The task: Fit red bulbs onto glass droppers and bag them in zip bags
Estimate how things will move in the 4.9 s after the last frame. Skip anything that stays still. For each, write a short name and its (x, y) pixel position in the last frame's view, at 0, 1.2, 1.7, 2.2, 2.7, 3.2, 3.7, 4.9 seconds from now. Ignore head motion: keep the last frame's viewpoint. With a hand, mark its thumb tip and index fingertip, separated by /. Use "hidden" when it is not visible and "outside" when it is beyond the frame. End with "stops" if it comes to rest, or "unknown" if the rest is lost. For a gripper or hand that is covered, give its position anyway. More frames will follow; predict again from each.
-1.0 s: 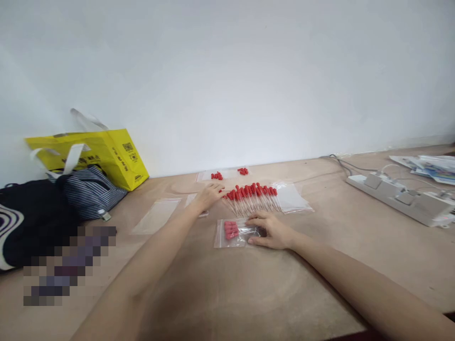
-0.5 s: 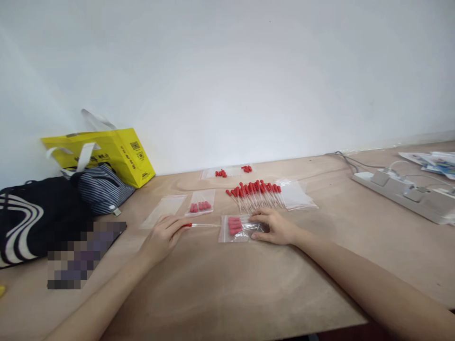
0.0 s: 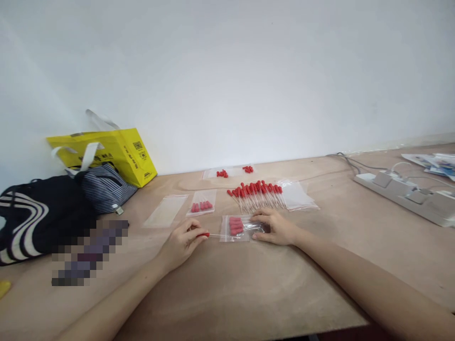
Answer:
clear zip bag of droppers: (242, 228) (244, 232) (246, 232) (244, 232) (245, 233) (243, 234) (227, 248) (227, 213)
red-bulb glass dropper: (216, 235) (237, 243) (242, 245) (241, 245) (241, 244) hidden hidden hidden
left hand: (204, 235)/(209, 234) (229, 245)/(228, 244) (231, 248)/(232, 249) (232, 249)/(231, 249) (235, 248)/(234, 246) (224, 237)/(222, 229) (208, 252)/(202, 257) (214, 229)/(218, 231)
right hand: (255, 239)/(249, 223) (256, 249)/(247, 223) (265, 242)/(254, 221) (264, 227)/(255, 219) (263, 226)/(255, 221) (261, 230)/(254, 220) (254, 238)/(246, 229) (241, 220)/(244, 226)

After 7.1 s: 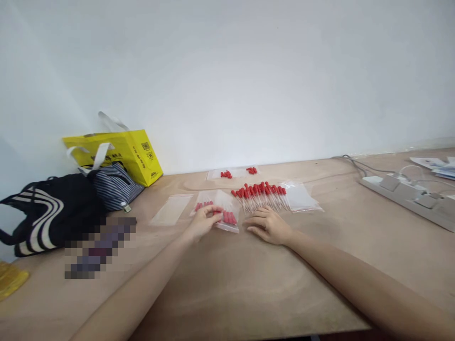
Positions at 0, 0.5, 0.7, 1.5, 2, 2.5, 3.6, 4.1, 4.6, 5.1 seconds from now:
clear zip bag of droppers: (226, 211) (212, 197) stops
clear zip bag: (171, 209) (171, 209) (176, 203) (248, 239) (246, 227) (248, 228) (249, 225) (249, 229) (253, 235) (253, 234)
left hand: (225, 214)/(222, 211) (202, 198)/(196, 194) (185, 206)/(177, 206) (235, 239)/(244, 236) (239, 245)/(246, 240) (229, 228)/(230, 228) (237, 236)/(240, 227) (241, 237)/(246, 240) (242, 245)/(250, 244) (250, 248)/(258, 237)
right hand: (249, 229)/(245, 226) (249, 229)/(246, 226) (249, 229)/(245, 225) (256, 228)/(249, 220) (262, 226)/(256, 230) (261, 237)/(263, 244) (260, 237)/(262, 242) (252, 253)/(249, 229) (252, 258)/(246, 215) (252, 257)/(246, 215)

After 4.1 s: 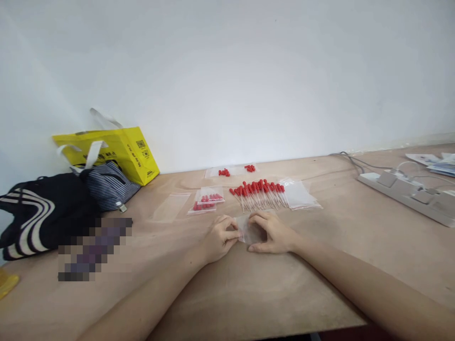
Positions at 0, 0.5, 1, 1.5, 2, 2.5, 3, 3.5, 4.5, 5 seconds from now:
red-bulb glass dropper: hidden hidden hidden hidden (242, 200) (227, 216) (223, 226) (233, 230) (251, 228) (250, 228)
left hand: (240, 236)/(245, 239) (241, 244)/(249, 243) (249, 247)/(257, 235) (231, 211)/(236, 212) (240, 197)/(241, 200) (227, 214)/(229, 212) (217, 228)/(223, 224) (232, 234)/(232, 226) (229, 210)/(231, 210) (231, 196)/(231, 194)
right hand: (251, 252)/(248, 228) (251, 257)/(245, 214) (251, 256)/(245, 214) (254, 255)/(245, 215) (252, 252)/(244, 217) (250, 251)/(243, 216) (248, 249)/(243, 215) (248, 249)/(243, 215) (246, 248)/(241, 218) (246, 248)/(241, 219)

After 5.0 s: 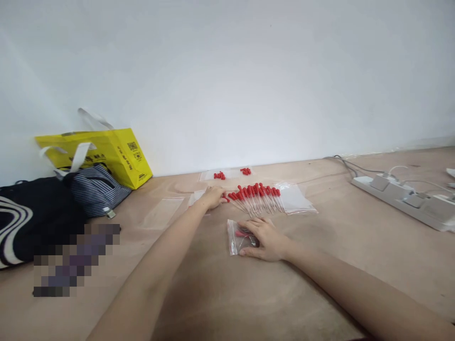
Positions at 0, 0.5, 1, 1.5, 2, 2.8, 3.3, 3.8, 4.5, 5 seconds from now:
red-bulb glass dropper: (232, 206) (195, 230) (211, 238) (213, 236) (206, 237) (245, 246) stops
red-bulb glass dropper: hidden hidden hidden hidden hidden hidden (238, 203) (235, 203) (191, 236) (196, 234)
left hand: (227, 200)/(226, 199) (183, 229)/(182, 228) (199, 237)/(201, 238) (198, 236)/(200, 236) (194, 237)/(196, 236) (230, 244)/(224, 240) (223, 203)/(228, 201) (229, 201)/(230, 199) (176, 238)/(181, 237) (183, 236)/(188, 236)
right hand: (241, 256)/(237, 225) (241, 256)/(237, 224) (240, 256)/(236, 224) (241, 256)/(236, 224) (240, 256)/(236, 224) (248, 266)/(238, 226) (250, 262)/(240, 228) stops

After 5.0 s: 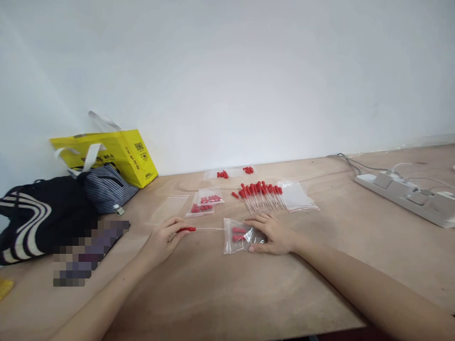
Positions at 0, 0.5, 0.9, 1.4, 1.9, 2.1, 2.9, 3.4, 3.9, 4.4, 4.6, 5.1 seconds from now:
red-bulb glass dropper: (201, 229) (220, 229) (228, 234) (242, 237) hidden hidden hidden hidden hidden hidden hidden hidden
red-bulb glass dropper: hidden hidden hidden hidden hidden (241, 201) (239, 199) (198, 209) (202, 231) (232, 226) (240, 227) hidden
left hand: (189, 231)/(193, 231) (203, 230)/(208, 231) (214, 235)/(217, 235) (234, 238)/(233, 232) (228, 237)/(225, 237) (225, 239)/(227, 234) (234, 197)/(236, 195) (187, 208)/(190, 209) (188, 233)/(194, 232) (220, 228)/(222, 225) (226, 227)/(225, 223) (219, 210)/(223, 211)
right hand: (252, 254)/(243, 226) (252, 254)/(242, 224) (251, 254)/(242, 225) (249, 254)/(240, 228) (250, 241)/(243, 222) (248, 247)/(241, 223) stops

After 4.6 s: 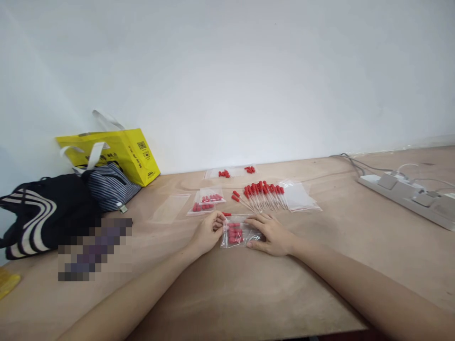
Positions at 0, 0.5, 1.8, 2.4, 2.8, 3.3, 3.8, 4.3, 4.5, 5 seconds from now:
clear zip bag: (242, 231) (240, 232) (241, 234) (242, 233) (245, 230) (247, 229) (233, 244) (234, 246) (235, 247) (232, 242)
red-bulb glass dropper: (235, 215) (233, 214) (202, 228) (229, 222) (236, 221) (237, 221) (220, 236) (223, 236) (224, 239) hidden
left hand: (227, 227)/(225, 223) (220, 209)/(224, 211) (190, 230)/(193, 229) (219, 224)/(220, 220) (224, 221)/(231, 216) (225, 220)/(228, 223) (207, 241)/(209, 241) (216, 244)/(219, 238) (217, 248)/(215, 243) (215, 241)/(207, 246)
right hand: (248, 248)/(243, 223) (248, 247)/(242, 224) (248, 248)/(243, 225) (249, 248)/(243, 221) (255, 241)/(253, 219) (254, 247)/(250, 224) (253, 251)/(245, 224) (254, 250)/(243, 226) (254, 250)/(244, 227) (253, 240)/(246, 223)

